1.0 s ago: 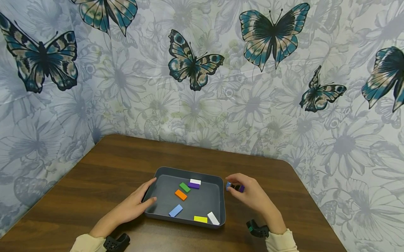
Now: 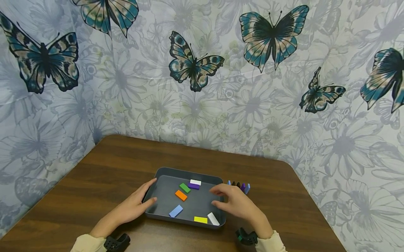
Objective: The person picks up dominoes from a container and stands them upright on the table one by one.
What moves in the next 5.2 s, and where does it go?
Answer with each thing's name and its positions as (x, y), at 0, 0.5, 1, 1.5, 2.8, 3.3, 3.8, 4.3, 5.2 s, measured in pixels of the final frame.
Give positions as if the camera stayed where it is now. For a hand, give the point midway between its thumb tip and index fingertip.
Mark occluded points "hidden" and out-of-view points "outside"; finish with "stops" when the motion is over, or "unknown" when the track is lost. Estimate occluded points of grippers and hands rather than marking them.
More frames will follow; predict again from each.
yellow domino: (201, 220) (201, 220) (201, 220) (201, 220) (200, 215) (200, 215) (201, 215) (202, 214) (201, 208)
right hand: (211, 200) (203, 208) (199, 215) (198, 218) (197, 218) (196, 218) (197, 218) (197, 217) (198, 211)

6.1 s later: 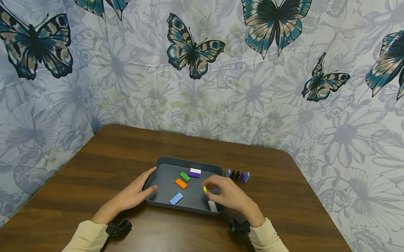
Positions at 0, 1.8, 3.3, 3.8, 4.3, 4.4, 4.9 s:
yellow domino: (205, 190) (224, 177) (244, 168) (248, 168) (251, 168) (252, 169) (254, 170)
right hand: (203, 192) (222, 178) (244, 169) (248, 167) (252, 167) (252, 168) (255, 169)

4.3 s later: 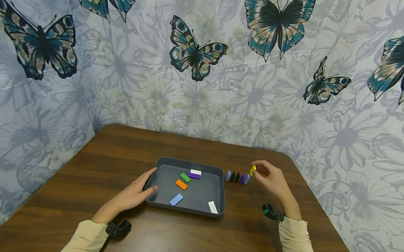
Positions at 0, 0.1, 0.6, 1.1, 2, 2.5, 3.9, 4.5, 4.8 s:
yellow domino: (252, 170) (253, 171) (256, 172) (256, 175) (253, 179) stops
right hand: (253, 169) (253, 170) (256, 171) (256, 173) (253, 179) (253, 180) (247, 170) (232, 171) (221, 176)

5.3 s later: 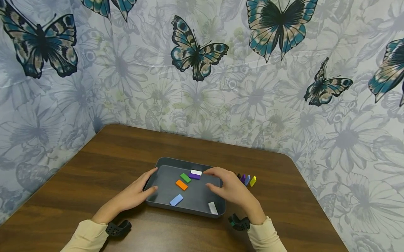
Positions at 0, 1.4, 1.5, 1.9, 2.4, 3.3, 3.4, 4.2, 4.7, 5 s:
light blue domino: (177, 200) (176, 201) (176, 201) (176, 200) (177, 199) (194, 185) (195, 184) (215, 176) (224, 176) (227, 178)
right hand: (204, 182) (173, 203) (174, 203) (174, 204) (174, 202) (192, 187) (193, 186) (213, 178) (224, 177) (227, 179)

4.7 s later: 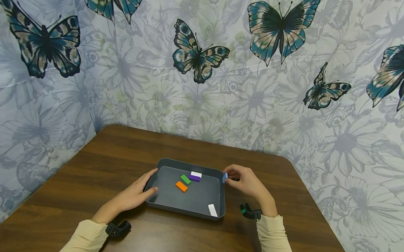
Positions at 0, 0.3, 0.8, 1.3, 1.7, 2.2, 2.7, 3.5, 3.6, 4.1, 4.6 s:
light blue domino: (225, 178) (227, 180) (230, 185) stops
right hand: (224, 179) (227, 181) (230, 187) (230, 189) (230, 189) (230, 189) (231, 186) (222, 178) (220, 179) (213, 183) (208, 190)

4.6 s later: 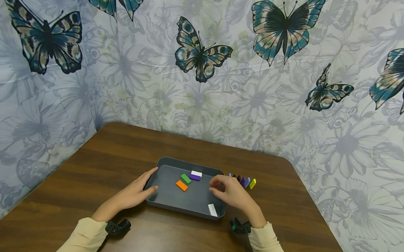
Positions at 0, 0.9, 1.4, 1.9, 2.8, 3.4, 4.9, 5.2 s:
white domino: (213, 210) hidden hidden hidden (209, 208) (210, 203) (227, 185) (231, 184)
right hand: (209, 190) (203, 205) (201, 208) (203, 210) (205, 210) (208, 205) (226, 185) (231, 184)

